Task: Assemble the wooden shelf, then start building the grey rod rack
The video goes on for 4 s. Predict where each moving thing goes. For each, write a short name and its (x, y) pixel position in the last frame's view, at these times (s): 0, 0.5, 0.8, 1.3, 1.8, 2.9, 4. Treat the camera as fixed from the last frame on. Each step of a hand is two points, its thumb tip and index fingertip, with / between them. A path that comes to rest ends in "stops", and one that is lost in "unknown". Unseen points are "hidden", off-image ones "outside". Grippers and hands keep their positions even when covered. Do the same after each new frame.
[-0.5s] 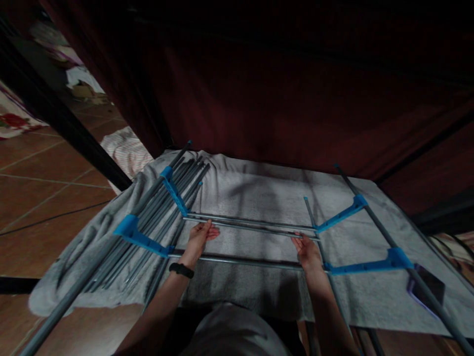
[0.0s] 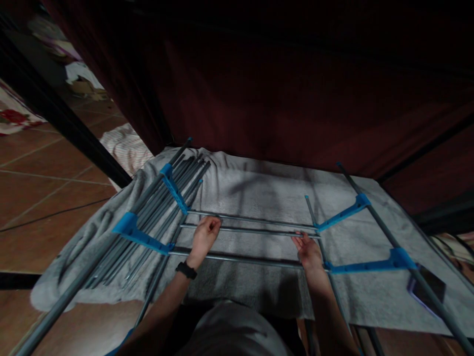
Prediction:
left hand: (219, 223)/(220, 224) (222, 231)/(226, 228) (220, 231)/(226, 229) (219, 232)/(226, 228) (219, 232)/(226, 227) (196, 227)/(196, 222) (193, 221)/(185, 219)

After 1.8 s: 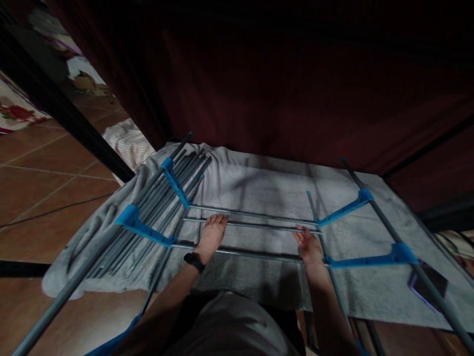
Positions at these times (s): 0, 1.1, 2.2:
left hand: (220, 226)/(227, 222) (197, 221)/(197, 216) (194, 215)/(186, 213)

